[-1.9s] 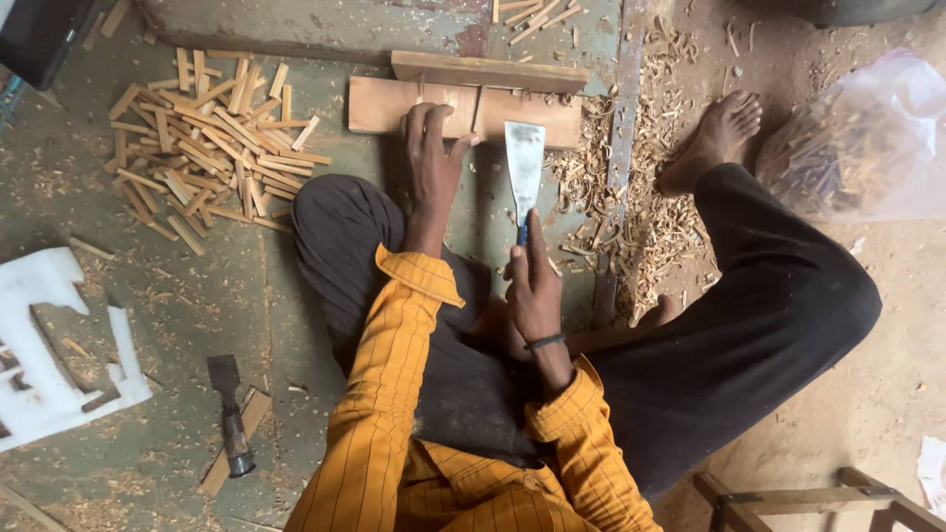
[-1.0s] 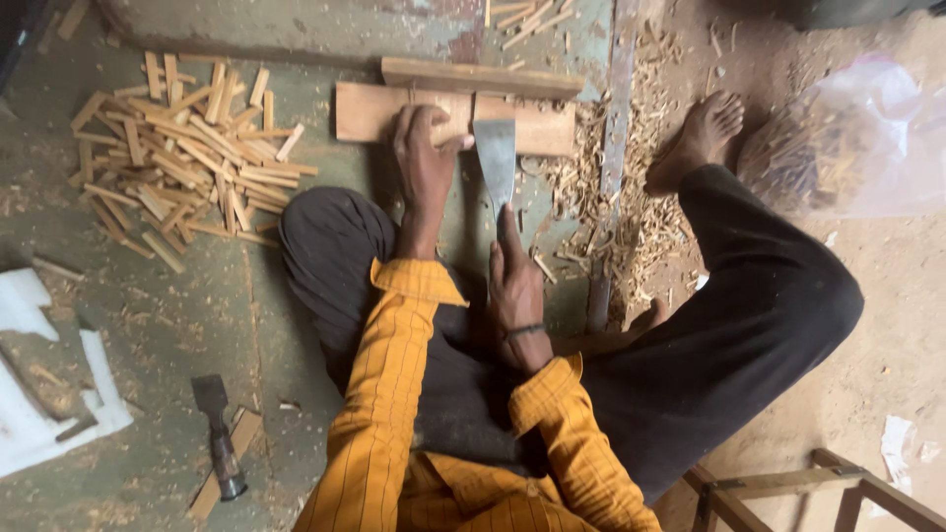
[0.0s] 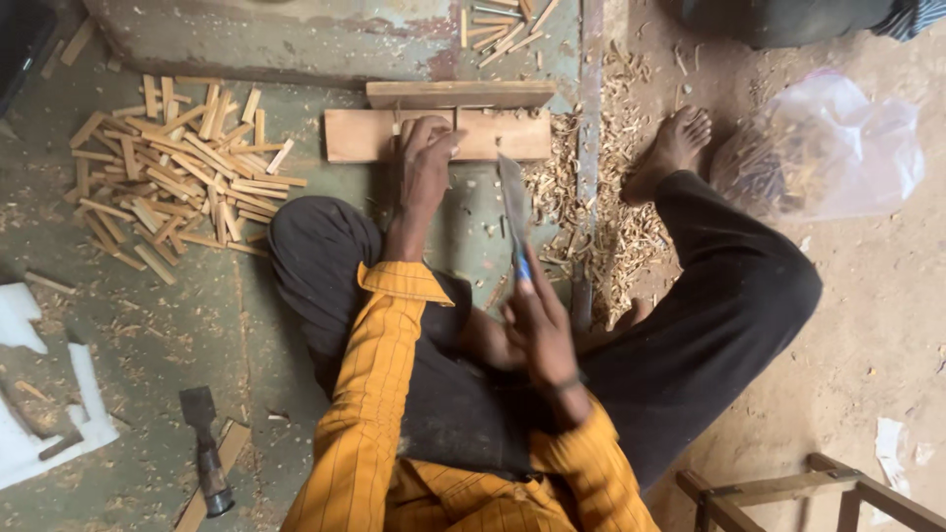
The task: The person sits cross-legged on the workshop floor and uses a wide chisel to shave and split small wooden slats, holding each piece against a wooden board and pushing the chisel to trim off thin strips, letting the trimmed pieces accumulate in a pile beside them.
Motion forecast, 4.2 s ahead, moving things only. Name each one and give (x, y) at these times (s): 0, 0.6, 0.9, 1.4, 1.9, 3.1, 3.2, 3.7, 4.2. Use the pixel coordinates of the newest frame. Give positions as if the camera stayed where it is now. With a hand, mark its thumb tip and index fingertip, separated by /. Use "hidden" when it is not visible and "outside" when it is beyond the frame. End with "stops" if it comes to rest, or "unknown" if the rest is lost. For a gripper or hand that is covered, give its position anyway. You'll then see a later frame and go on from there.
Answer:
wide chisel with blue-banded handle: (517, 236) (641, 271) (623, 272) (621, 270) (615, 271) (591, 262) (589, 262) (584, 262) (770, 218)
small wooden slat: (455, 123) (403, 46) hidden hidden hidden hidden hidden hidden hidden
small wooden slat: hidden hidden hidden (294, 124) (444, 122) (456, 128) (457, 127) (451, 126) hidden
left hand: (452, 145)/(463, 129) (417, 37)/(404, 16) (267, 150)/(264, 139) (296, 121)/(289, 112) (455, 127)/(444, 113) (467, 158)/(463, 137) (470, 158)/(464, 134) (464, 162)/(461, 131) (445, 134)/(462, 102)
right hand: (523, 291)/(529, 248) (635, 329)/(649, 280) (625, 323)/(634, 275) (619, 322)/(630, 276) (612, 322)/(623, 277) (590, 316)/(603, 272) (588, 315)/(600, 273) (584, 314)/(597, 274) (712, 280)/(751, 223)

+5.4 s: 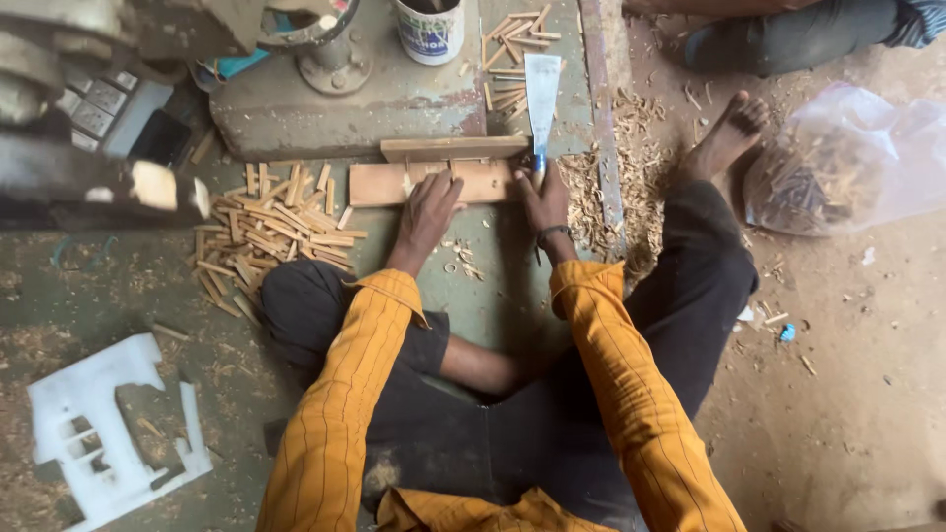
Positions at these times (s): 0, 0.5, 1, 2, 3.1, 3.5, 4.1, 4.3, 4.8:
wide chisel with blue-banded handle: (540, 136) (622, 162) (527, 253) (496, 260) (481, 242) (470, 212) (499, 265) (496, 263) (484, 252)
left hand: (469, 201)/(465, 171) (467, 196)/(469, 176) (461, 199)/(464, 175) (463, 234)/(459, 202) (504, 246)/(504, 255) (498, 212)/(496, 218) (456, 202)/(454, 193) (461, 190)/(459, 182) (515, 255)/(496, 276)
right hand: (508, 157)/(527, 145) (571, 196)/(578, 192) (509, 301)/(513, 280) (493, 296)/(513, 258) (477, 288)/(480, 267) (461, 250)/(469, 226) (494, 301)/(515, 264) (492, 301)/(514, 264) (482, 302)/(486, 290)

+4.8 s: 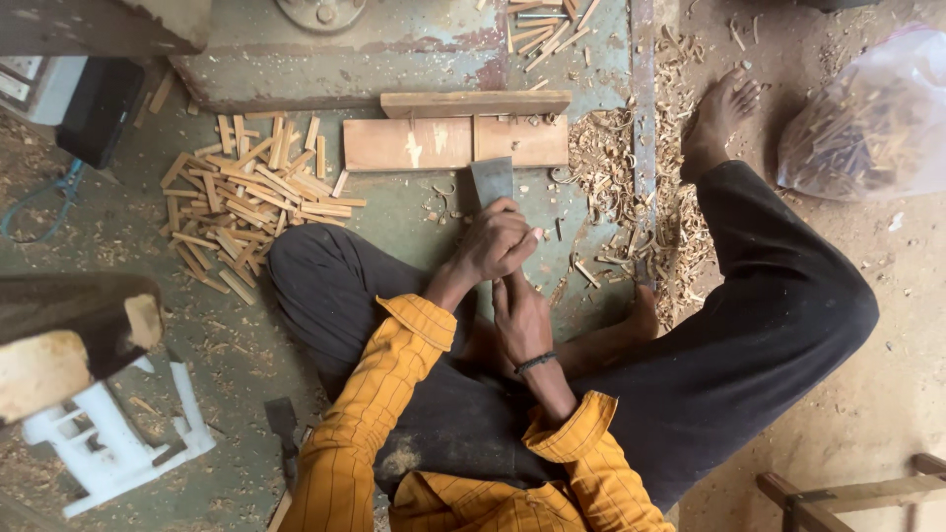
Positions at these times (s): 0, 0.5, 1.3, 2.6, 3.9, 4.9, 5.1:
wide chisel with blue-banded handle: (501, 226) (501, 217) (491, 181) (500, 227) (495, 183) (664, 263) (663, 270)
small wooden slat: (473, 137) (473, 137) (473, 137) (473, 137) (473, 137) (468, 163) (455, 144)
left hand: (537, 232)/(514, 253) (535, 224)/(519, 243) (528, 181)/(512, 191) (544, 251)/(530, 262) (530, 195)/(513, 200) (465, 162)/(457, 136) (448, 143)/(441, 137)
right hand: (498, 282)/(502, 267) (497, 275)/(500, 256) (476, 224)/(486, 196) (496, 284)/(499, 282) (492, 240)/(500, 217) (641, 324)/(652, 282) (638, 324)/(648, 283)

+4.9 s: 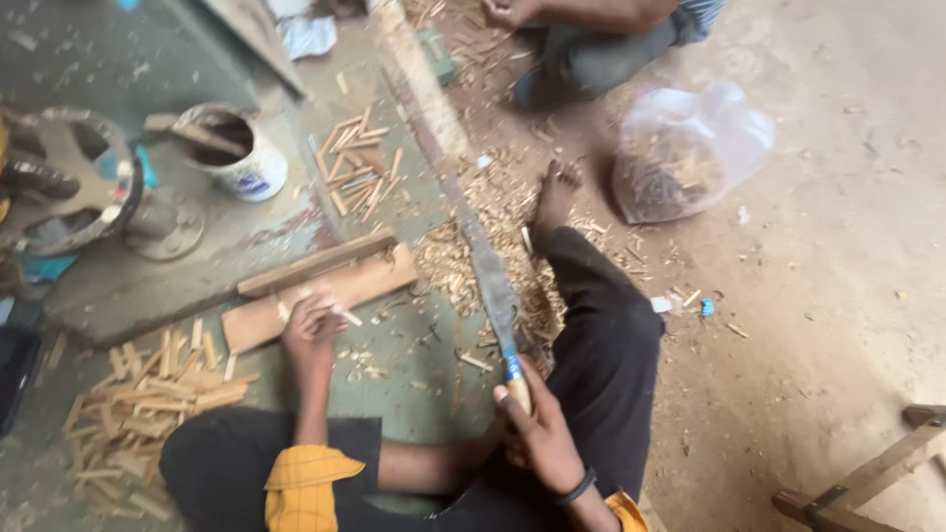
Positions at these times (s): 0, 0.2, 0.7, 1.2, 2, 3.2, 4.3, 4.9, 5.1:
wide chisel with blue-banded handle: (504, 334) (507, 340) (506, 339) (507, 341) (378, 355) (392, 329) (366, 327) (461, 371) (468, 367)
small wooden slat: (340, 310) (323, 300) (318, 305) (316, 288) (329, 291) (329, 291) (329, 291) (325, 210) hidden
left hand: (337, 311)/(324, 293) (316, 301)/(309, 299) (322, 315)/(316, 311) (319, 303)/(313, 306) (346, 325)/(358, 344) (377, 330)/(395, 347) (352, 302)/(365, 327) (340, 219)/(332, 218) (249, 287)/(238, 284)
right hand: (500, 396)/(508, 353) (501, 397)/(507, 355) (501, 395)/(511, 355) (505, 393)/(509, 356) (386, 394)/(397, 347) (389, 375)/(399, 334) (365, 361)/(378, 316) (464, 416)/(467, 383) (471, 414)/(474, 379)

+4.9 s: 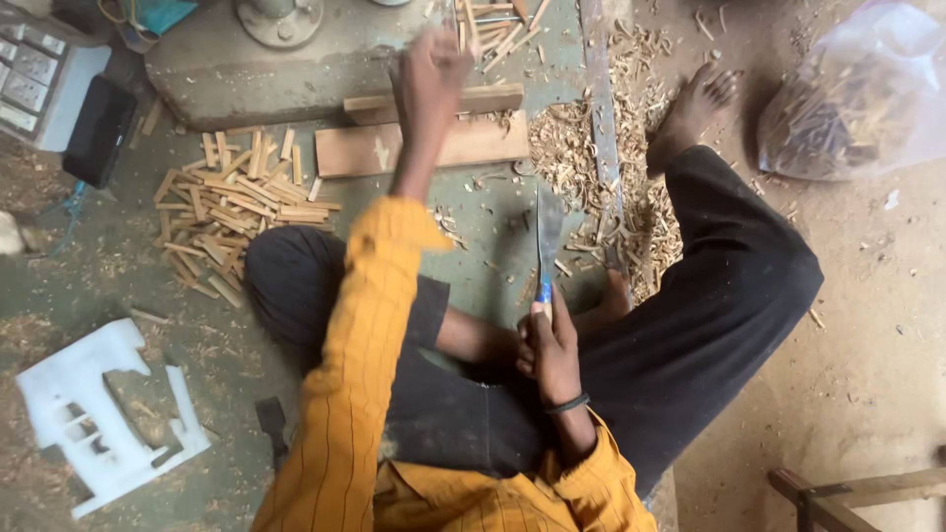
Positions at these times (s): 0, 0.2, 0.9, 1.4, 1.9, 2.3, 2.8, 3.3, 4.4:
wide chisel with blue-banded handle: (544, 266) (555, 264) (548, 266) (535, 264) (541, 267) (517, 260) (470, 222) (472, 224) (479, 205)
small wooden slat: hidden hidden hidden (361, 179) (433, 129) (422, 128) stops
left hand: (464, 58)/(455, 54) (353, 108)/(342, 100) (204, 188)/(198, 183) (365, 179)/(358, 174) (441, 157)/(439, 145) (431, 161)/(435, 140) (435, 168)/(411, 138) (436, 165)/(430, 154) (436, 166)/(412, 149)
right hand: (536, 309)/(544, 279) (546, 309)/(555, 277) (538, 310)/(548, 277) (529, 311)/(537, 277) (531, 313)/(544, 284) (507, 305)/(525, 272) (464, 268)/(488, 224) (465, 263)/(489, 222) (473, 248)/(495, 211)

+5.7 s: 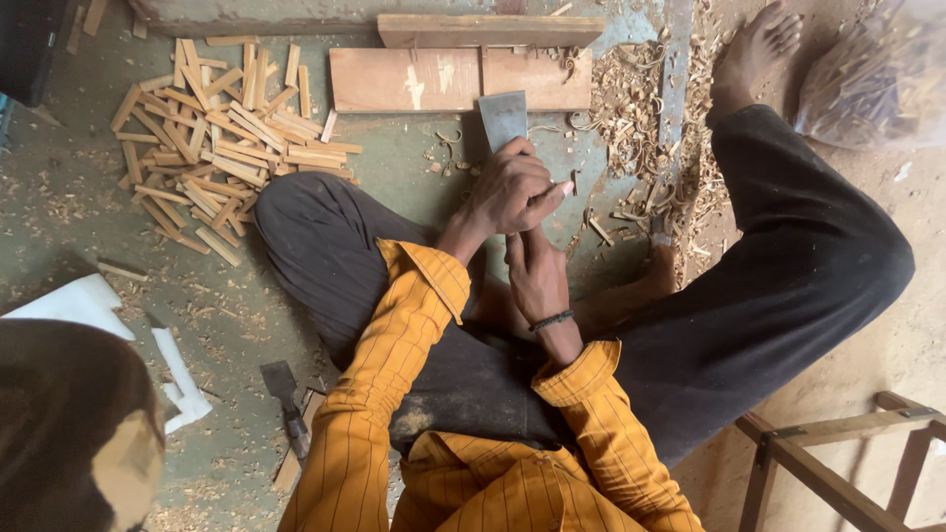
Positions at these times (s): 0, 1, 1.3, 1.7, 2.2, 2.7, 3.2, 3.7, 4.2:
wide chisel with blue-banded handle: (516, 174) (500, 121) (526, 173) (513, 163) (498, 122) (601, 214) (590, 228) (583, 233) (534, 192)
left hand: (568, 187)/(534, 207) (551, 140)/(522, 149) (572, 184)/(539, 199) (559, 176)/(531, 196) (549, 132)/(517, 149) (468, 80)/(467, 68) (502, 61)/(498, 60) (496, 59)/(493, 55) (568, 213)/(557, 209)
right hand: (512, 233)/(514, 222) (492, 178)/(503, 157) (515, 229)/(517, 222) (508, 224)/(512, 209) (488, 180)/(496, 160) (593, 263)/(580, 237) (579, 279)/(566, 251) (567, 285)/(565, 257) (528, 238)/(526, 234)

